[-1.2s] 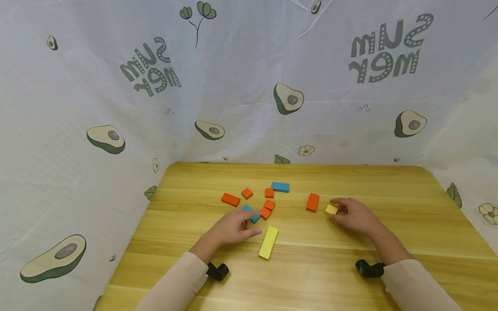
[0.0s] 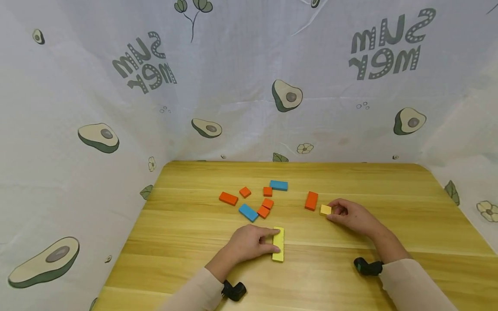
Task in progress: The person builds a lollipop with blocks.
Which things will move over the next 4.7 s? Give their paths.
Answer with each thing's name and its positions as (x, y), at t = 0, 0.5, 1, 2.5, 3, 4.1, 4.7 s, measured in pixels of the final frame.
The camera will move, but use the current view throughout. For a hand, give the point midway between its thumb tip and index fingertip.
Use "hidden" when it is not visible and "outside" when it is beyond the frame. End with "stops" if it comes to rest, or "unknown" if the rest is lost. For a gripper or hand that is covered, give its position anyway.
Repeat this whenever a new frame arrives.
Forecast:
small yellow square block: (326, 210) (325, 209) (326, 209) (284, 219) (283, 223) stops
right hand: (337, 213) (337, 213) (337, 211) (295, 220) (294, 223) (299, 217) (322, 205)

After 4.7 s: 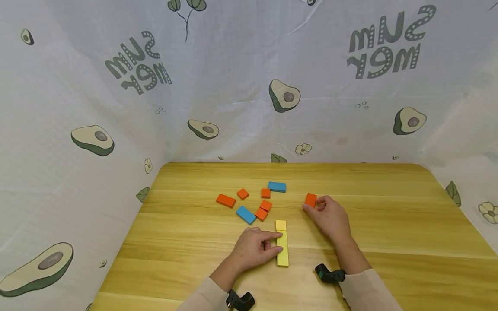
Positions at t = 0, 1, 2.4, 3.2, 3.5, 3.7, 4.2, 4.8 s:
orange rectangular block: (310, 200) (305, 202) (280, 215) stops
right hand: (321, 206) (322, 208) (296, 217) (295, 219) (295, 220) (295, 219) (295, 218) (286, 204)

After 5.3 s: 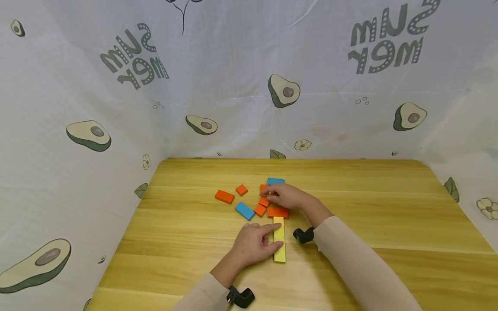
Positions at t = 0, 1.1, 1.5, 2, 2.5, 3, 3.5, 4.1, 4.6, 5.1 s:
small orange square block: (264, 189) (264, 189) (264, 189) (264, 189) (264, 189) (264, 189) (264, 189) (265, 189) (268, 189) (280, 190)
right hand: (273, 198) (281, 201) (282, 203) (281, 203) (281, 203) (280, 198) (274, 190) (275, 190) (278, 190) (290, 192)

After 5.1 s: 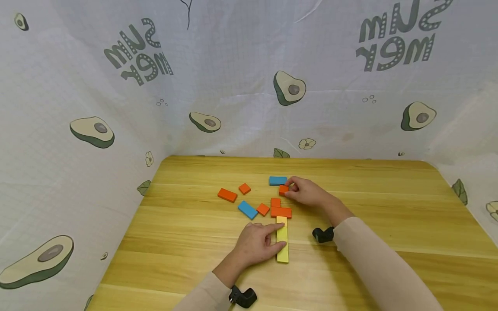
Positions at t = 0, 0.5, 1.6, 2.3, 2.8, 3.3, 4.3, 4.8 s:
small orange square block: (284, 190) (285, 193) (286, 202) stops
right hand: (294, 192) (293, 193) (294, 202) (294, 204) (294, 200) (291, 178) (288, 184) (291, 185)

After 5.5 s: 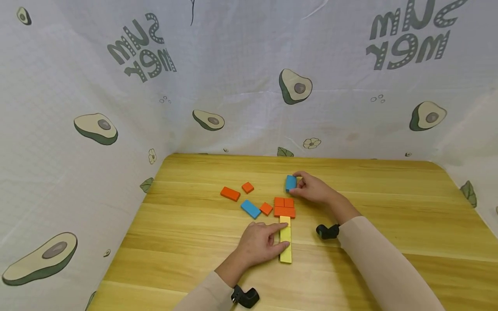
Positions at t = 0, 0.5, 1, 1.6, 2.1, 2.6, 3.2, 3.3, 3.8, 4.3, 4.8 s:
blue rectangular block: (291, 184) (301, 194) (301, 198) stops
blue rectangular block: (251, 208) (251, 208) (251, 208) (251, 208) (251, 208) (251, 208) (251, 208) (252, 210) (251, 211) (268, 229) (267, 218)
left hand: (299, 236) (298, 236) (298, 237) (299, 237) (298, 236) (299, 237) (273, 213) (266, 210) (261, 213) (278, 231) (277, 221)
right hand: (301, 184) (310, 194) (311, 196) stops

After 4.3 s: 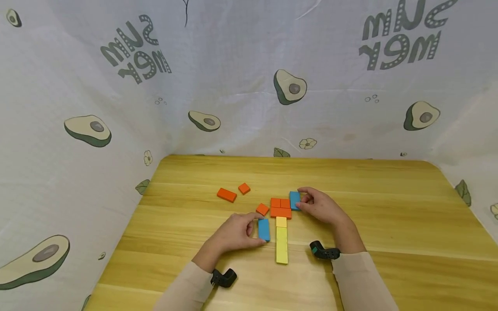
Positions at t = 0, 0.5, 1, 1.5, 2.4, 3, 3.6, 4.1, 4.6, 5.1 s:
blue rectangular block: (264, 230) (263, 219) (264, 208) (265, 201) stops
small orange square block: (262, 209) (263, 203) (265, 194) (265, 187) stops
left hand: (275, 232) (274, 221) (275, 208) (277, 203) (277, 196) (277, 196) (277, 198) (277, 198) (277, 198) (269, 191)

